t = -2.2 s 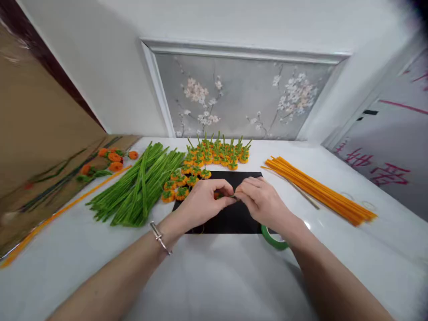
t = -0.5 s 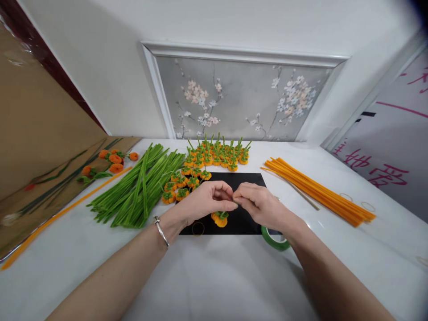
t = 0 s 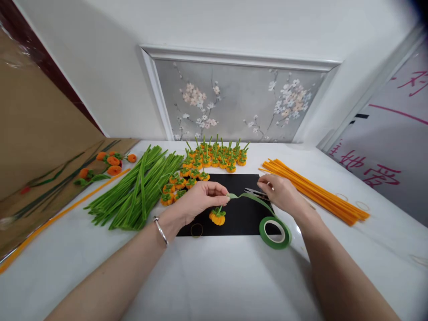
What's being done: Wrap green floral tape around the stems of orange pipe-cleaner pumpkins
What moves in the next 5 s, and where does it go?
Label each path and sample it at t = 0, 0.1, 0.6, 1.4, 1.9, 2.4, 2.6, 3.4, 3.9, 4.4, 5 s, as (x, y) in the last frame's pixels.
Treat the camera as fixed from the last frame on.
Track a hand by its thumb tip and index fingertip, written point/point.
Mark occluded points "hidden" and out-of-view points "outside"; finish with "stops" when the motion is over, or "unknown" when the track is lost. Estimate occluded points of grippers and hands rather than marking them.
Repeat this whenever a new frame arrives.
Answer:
orange pipe-cleaner pumpkin with green stem: (217, 216) (221, 216) (224, 211) (224, 212) (224, 212) (225, 210) (225, 211) (230, 215) (232, 227) stops
small metal thread snips: (257, 193) (256, 193) (253, 177) (231, 194) (235, 185) (255, 187) hidden hidden hidden hidden hidden
left hand: (231, 201)/(229, 198) (230, 198)/(227, 198) (227, 194)/(220, 188) (227, 195)/(222, 187) (228, 193)/(222, 186) (231, 200)/(225, 190) (231, 199)/(228, 187) (238, 203)/(236, 183) (240, 214)/(245, 184) (242, 218)/(242, 180) (240, 212)/(238, 174)
right hand: (258, 184)/(257, 187) (259, 192)/(261, 194) (248, 182)/(248, 191) (228, 191)/(234, 207) (239, 183)/(237, 199) (258, 188)/(257, 186) (241, 186)/(238, 181) (231, 196)/(231, 201) (234, 207)/(236, 214) (231, 205)/(234, 209) (235, 202)/(236, 213)

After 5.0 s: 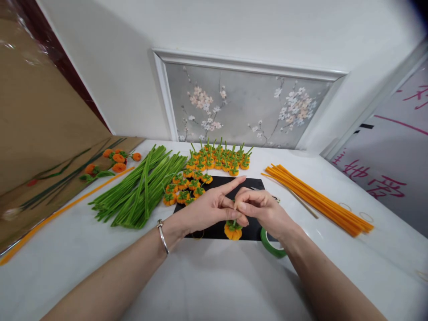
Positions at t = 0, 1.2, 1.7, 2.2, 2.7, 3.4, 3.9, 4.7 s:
orange pipe-cleaner pumpkin with green stem: (233, 230) (234, 218) (236, 220) (236, 210) (237, 211) (234, 215) stops
left hand: (244, 215)/(242, 177) (243, 207)/(240, 179) (244, 208)/(245, 184) (240, 201)/(242, 199) (240, 203)/(242, 205) (240, 209)/(238, 211) (238, 209)/(233, 212) (238, 203)/(240, 208)
right hand: (239, 205)/(239, 216) (244, 188)/(235, 195) (238, 194)/(238, 203) (243, 189)/(239, 195) (236, 196)/(240, 200) (237, 199)/(230, 199) (235, 196)/(234, 200) (238, 194)/(236, 200)

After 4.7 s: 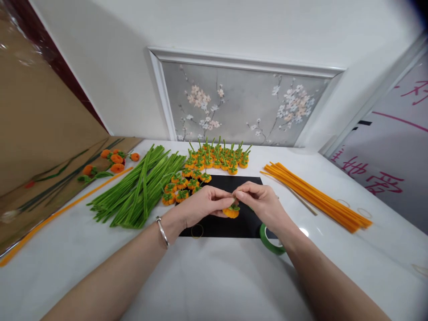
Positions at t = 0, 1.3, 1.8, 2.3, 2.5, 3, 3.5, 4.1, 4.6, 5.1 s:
orange pipe-cleaner pumpkin with green stem: (231, 210) (227, 200) (226, 198) (224, 202) (229, 207) (234, 212) (237, 215) (240, 216) (240, 209) (238, 211)
left hand: (237, 201)/(239, 207) (229, 206)/(236, 190) (225, 202)/(236, 190) (230, 204)/(232, 208) (231, 205)/(233, 209) (243, 209)/(240, 211) (245, 211)/(248, 212) (247, 212)/(251, 210) (245, 195)/(248, 201) (247, 205)/(242, 209)
right hand: (236, 193)/(234, 199) (238, 200)/(235, 206) (239, 198)/(236, 201) (237, 200)/(234, 205) (238, 199)/(233, 196) (245, 195)/(241, 200) (242, 195)/(237, 199) (241, 196)/(245, 203) (247, 189)/(255, 198) (240, 194)/(240, 197)

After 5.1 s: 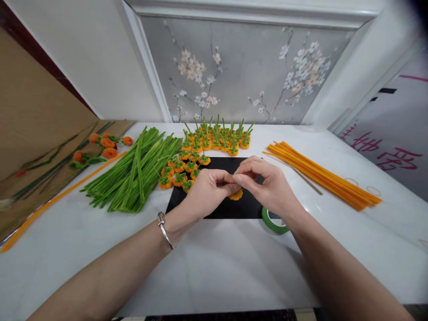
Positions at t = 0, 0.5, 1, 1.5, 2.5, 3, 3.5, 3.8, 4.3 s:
orange pipe-cleaner pumpkin with green stem: (235, 193) (235, 198) (218, 173) (205, 173) (204, 171) (204, 171) hidden hidden hidden
orange pipe-cleaner pumpkin with green stem: hidden hidden hidden hidden (233, 144) (228, 159) (224, 179) (227, 181) (222, 172)
roll of green floral tape: (276, 218) (276, 218) (267, 220) (266, 231) (268, 222) (272, 221) stops
left hand: (245, 187)/(240, 191) (241, 187)/(244, 197) (270, 247)/(273, 242) (256, 233)/(264, 232) (248, 221)/(254, 227) (243, 203)/(251, 209) (223, 166)/(227, 160) (232, 176)/(235, 178) (228, 159)/(228, 164)
right hand: (237, 175)/(237, 179) (236, 178)/(237, 183) (222, 162)/(222, 165) (205, 162)/(203, 166) (234, 147)/(231, 143) (232, 148)/(233, 155) (233, 165)/(231, 170) (237, 164)/(231, 160) (247, 164)/(241, 164)

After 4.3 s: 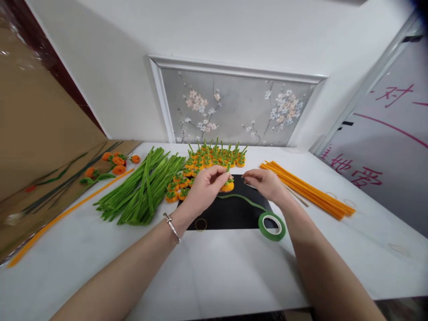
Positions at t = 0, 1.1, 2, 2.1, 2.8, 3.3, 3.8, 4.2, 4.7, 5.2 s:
orange pipe-cleaner pumpkin with green stem: (227, 185) (223, 201) (224, 199) (223, 197) (224, 200) stops
left hand: (232, 174)/(232, 178) (224, 190)/(221, 193) (220, 191)/(225, 194) (217, 187)/(224, 193) (224, 195)/(223, 192) (225, 199)/(225, 195) (223, 195)/(224, 196) (223, 197)/(224, 195) (223, 196)/(230, 198) (222, 196)/(228, 198)
right hand: (246, 179)/(241, 179) (243, 184)/(238, 185) (233, 188)/(231, 187) (231, 189)/(230, 189) (230, 193)/(234, 197) (229, 194)/(233, 197) (226, 197)/(230, 198) (227, 196)/(228, 199) (227, 195)/(226, 190) (228, 196)/(226, 198)

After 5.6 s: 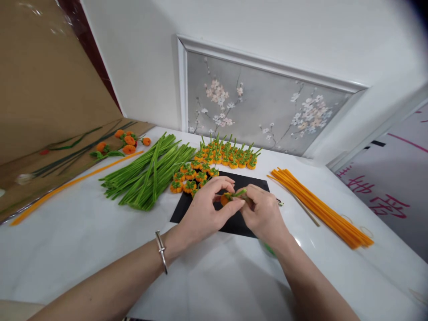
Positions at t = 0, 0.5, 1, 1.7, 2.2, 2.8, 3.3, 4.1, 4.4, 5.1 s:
orange pipe-cleaner pumpkin with green stem: (226, 200) (225, 207) (229, 200) (226, 211) (228, 210) (225, 209) (226, 209) (229, 217) stops
left hand: (240, 202)/(236, 197) (230, 190)/(226, 200) (229, 186)/(231, 194) (235, 197)/(227, 209) (238, 198)/(229, 207) (235, 203)/(227, 208) (232, 203)/(228, 211) (234, 210)/(224, 215) (232, 211)/(227, 217) (232, 211)/(223, 215)
right hand: (241, 200)/(237, 204) (230, 201)/(229, 206) (236, 199)/(235, 204) (230, 204)/(230, 210) (235, 202)/(232, 206) (239, 199)/(236, 193) (241, 198)/(237, 189) (238, 195)/(235, 196) (228, 212)/(231, 209) (232, 208)/(234, 209)

